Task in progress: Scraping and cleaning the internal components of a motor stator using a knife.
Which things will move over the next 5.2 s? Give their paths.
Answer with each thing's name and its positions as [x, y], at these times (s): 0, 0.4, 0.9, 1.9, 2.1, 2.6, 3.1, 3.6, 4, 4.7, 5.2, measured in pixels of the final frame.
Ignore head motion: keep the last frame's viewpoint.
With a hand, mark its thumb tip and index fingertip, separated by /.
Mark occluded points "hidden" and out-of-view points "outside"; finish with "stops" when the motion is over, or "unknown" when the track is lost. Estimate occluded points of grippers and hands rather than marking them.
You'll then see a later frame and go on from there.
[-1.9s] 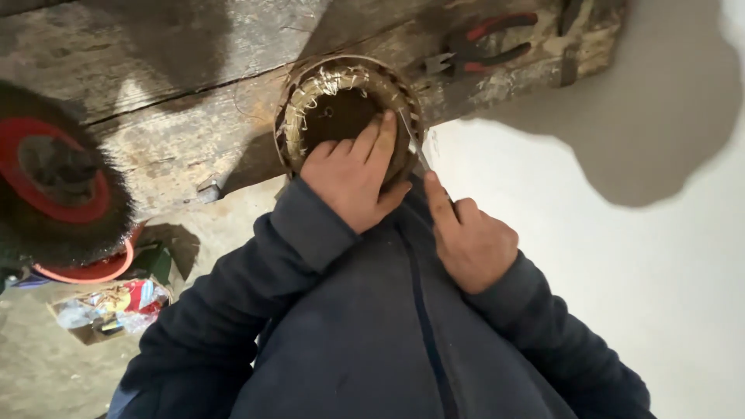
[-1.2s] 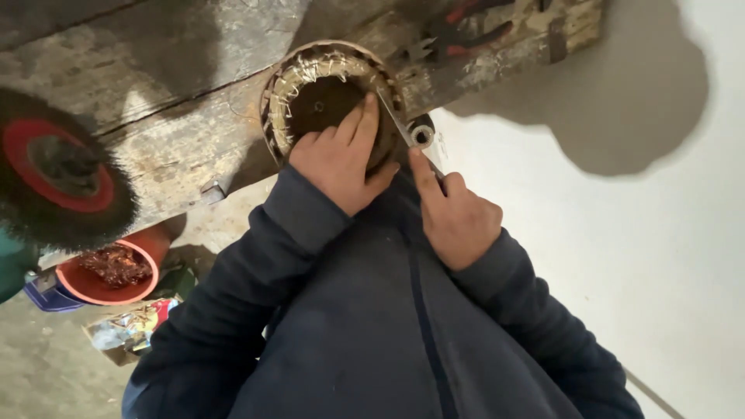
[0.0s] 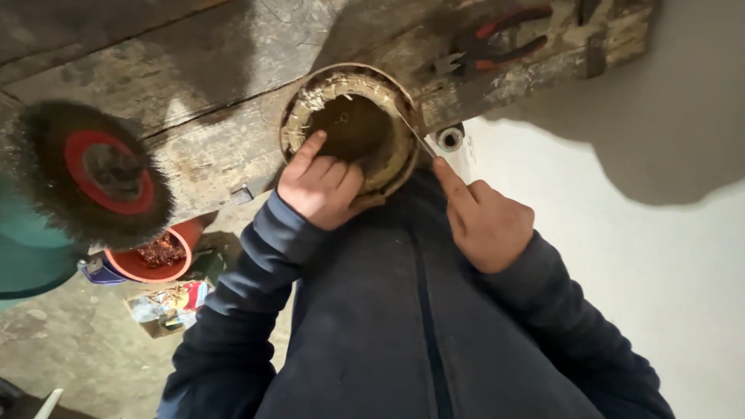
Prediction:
round motor stator: [350, 132] [350, 132] [346, 123] [345, 127] [343, 127] [354, 103] [380, 102] [354, 83] [355, 87] [361, 84] [367, 104]
knife with dark handle: [431, 154] [427, 153] [425, 145] [419, 144] [419, 142] [436, 132] [431, 112] [425, 90] [426, 101] [439, 105] [458, 117]
left hand: [376, 195]/[354, 170] [394, 210]/[372, 144] [402, 195]/[410, 131] [394, 180]/[408, 134] [393, 181]/[407, 133] [392, 163]/[416, 126] [414, 159]/[436, 109] [406, 142]/[417, 87] [403, 149]/[416, 92] [410, 153]/[421, 88] [397, 109]/[407, 79]
right hand: [451, 197]/[439, 158] [460, 198]/[431, 158] [456, 200]/[432, 157] [460, 199]/[429, 155] [459, 195]/[427, 153] [455, 179]/[447, 134] [430, 120]/[416, 78] [450, 139]/[439, 98] [443, 154]/[436, 109] [454, 153]/[449, 107] [477, 159]/[472, 119]

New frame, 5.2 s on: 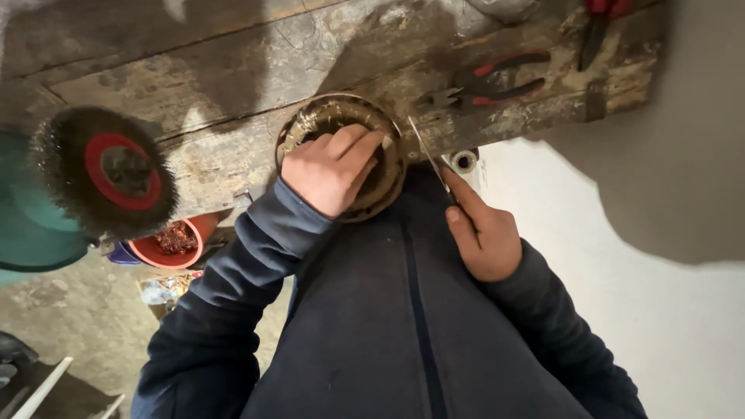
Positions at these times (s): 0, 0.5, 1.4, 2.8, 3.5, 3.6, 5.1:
round motor stator: [341, 156] [349, 154] [356, 136] [338, 134] [331, 162] [335, 164] [367, 141]
knife with dark handle: [436, 169] [428, 185] [425, 171] [417, 179] [441, 175] [442, 176] [440, 150]
left hand: [372, 161]/[381, 135] [377, 170]/[373, 150] [399, 204]/[419, 155] [375, 179]/[378, 148] [373, 161]/[364, 158] [372, 166]/[364, 162] [413, 198]/[439, 160]
right hand: [453, 212]/[450, 171] [451, 232]/[443, 188] [433, 227]/[433, 177] [442, 225]/[432, 180] [469, 211]/[453, 175] [471, 209]/[454, 175] [459, 224]/[458, 176]

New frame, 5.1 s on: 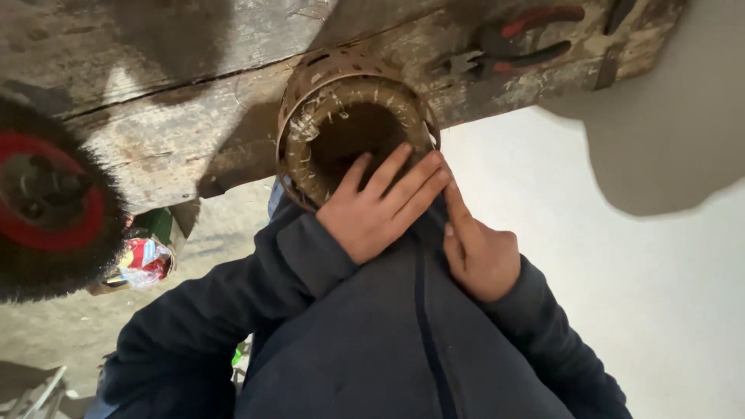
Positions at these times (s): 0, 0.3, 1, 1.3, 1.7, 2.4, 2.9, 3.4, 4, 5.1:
round motor stator: [356, 137] [360, 135] [358, 142] [358, 141] [355, 140] [333, 170] [366, 155] [378, 143] [368, 147] [372, 145]
knife with dark handle: [435, 144] [436, 141] [432, 141] [431, 141] [443, 170] [485, 157] [493, 158] [478, 163] [441, 134] [443, 130]
left hand: [409, 204]/[442, 167] [412, 202]/[444, 165] [411, 204]/[444, 166] [409, 204]/[445, 166] [408, 204]/[444, 164] [384, 179]/[398, 158] [396, 196]/[374, 170] [412, 198]/[399, 189] [430, 202]/[458, 158] [435, 199]/[466, 159]
right hand: [452, 226]/[455, 177] [448, 222]/[452, 174] [448, 225]/[451, 176] [449, 224]/[453, 176] [459, 219]/[457, 169] [496, 198]/[494, 149] [509, 192]/[505, 151] [492, 204]/[489, 155] [466, 206]/[466, 162] [488, 204]/[480, 154]

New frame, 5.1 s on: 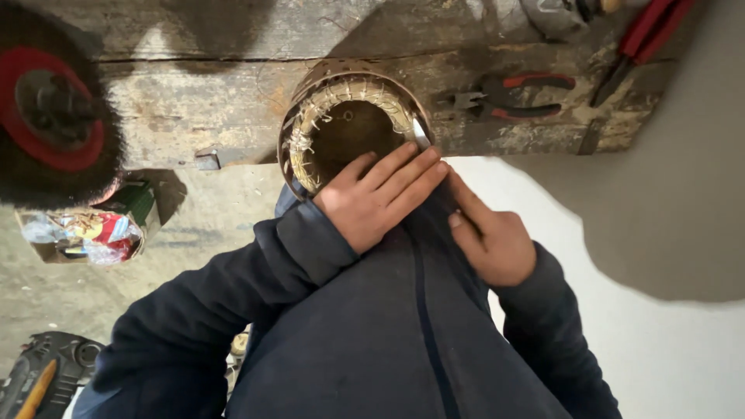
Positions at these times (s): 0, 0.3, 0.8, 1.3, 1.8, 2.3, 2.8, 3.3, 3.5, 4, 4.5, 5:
round motor stator: [355, 134] [360, 143] [346, 157] [347, 157] [353, 141] [366, 112] [379, 108] [387, 124] [395, 125] [408, 107] [401, 104] [400, 110]
knife with dark handle: [426, 142] [436, 183] [452, 192] [472, 172] [459, 153] [450, 129] [454, 139] [484, 157] [473, 159] [469, 145] [468, 137] [465, 148]
left hand: [407, 200]/[441, 163] [386, 183]/[390, 150] [390, 162]/[400, 137] [408, 147]/[392, 140] [411, 144]/[395, 131] [426, 140]/[420, 102] [431, 138]/[423, 104] [417, 128]/[449, 105] [419, 125]/[444, 106] [430, 124]/[450, 97] [422, 134]/[447, 102] [423, 132]/[437, 107]
right hand: [458, 221]/[457, 170] [457, 225]/[447, 173] [490, 224]/[464, 194] [499, 201]/[478, 162] [488, 195]/[469, 140] [469, 187]/[461, 133] [466, 195]/[468, 139] [496, 211]/[500, 157] [488, 216]/[492, 162] [472, 205]/[481, 150] stops

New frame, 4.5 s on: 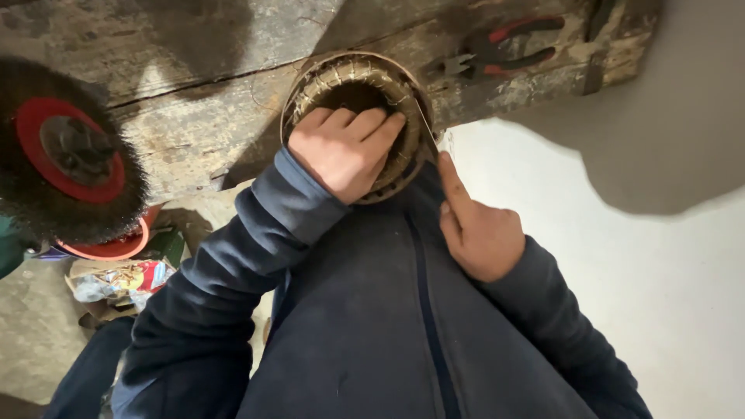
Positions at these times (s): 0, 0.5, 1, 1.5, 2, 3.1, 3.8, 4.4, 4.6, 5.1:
round motor stator: [356, 126] [358, 131] [363, 130] [361, 129] [351, 120] [339, 106] [344, 116] [369, 114] [390, 109] [355, 98]
knife with dark handle: [434, 144] [434, 155] [434, 161] [474, 156] [438, 148] [431, 145] [445, 160] [459, 152] [465, 142] [455, 96]
left hand: [384, 150]/[400, 116] [385, 148]/[393, 122] [383, 133]/[408, 105] [388, 145]/[404, 119] [389, 158]/[397, 114] [389, 154]/[384, 101] [404, 112]/[382, 102] [379, 186]/[371, 143] [378, 179]/[365, 160] [396, 153]/[365, 145]
right hand: [446, 207]/[447, 151] [447, 211]/[444, 154] [464, 212]/[447, 158] [494, 199]/[477, 148] [465, 202]/[447, 147] [455, 190]/[441, 133] [477, 201]/[453, 154] [474, 198]/[468, 143] [471, 186]/[460, 135] [464, 133]/[445, 88]

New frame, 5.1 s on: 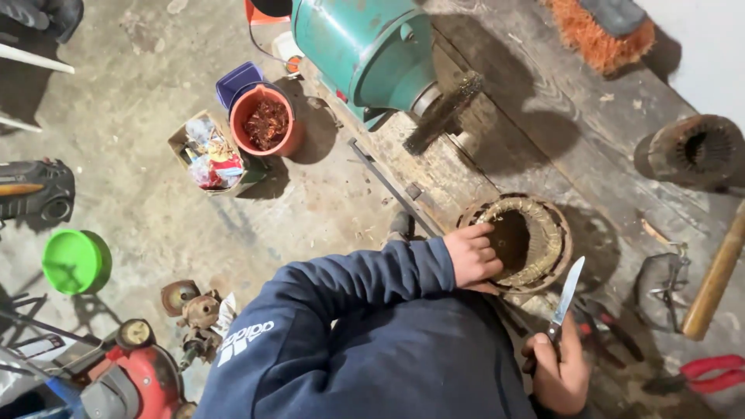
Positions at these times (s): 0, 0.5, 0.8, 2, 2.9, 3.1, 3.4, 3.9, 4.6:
round motor stator: [516, 242] [528, 265] [537, 264] [555, 255] [565, 261] [580, 263] [566, 262] [564, 268] [526, 244]
knife with dark handle: [560, 314] [584, 324] [582, 334] [577, 312] [579, 319] [562, 319] [566, 336] [579, 348] [608, 274]
left hand: [494, 292]/[486, 266] [484, 305]/[497, 281] [505, 311]/[509, 286] [530, 299]/[582, 291] [527, 307]/[591, 283] [553, 316]/[612, 271] [569, 296]/[607, 287] [556, 298]/[613, 295] [540, 281]/[525, 273]
right hand: [540, 337]/[558, 304] [566, 358]/[591, 328] [569, 370]/[600, 346] [552, 349]/[586, 323] [567, 363]/[588, 333] [547, 366]/[568, 335] [550, 381]/[575, 352] [556, 388]/[589, 362] [587, 296]/[609, 267]

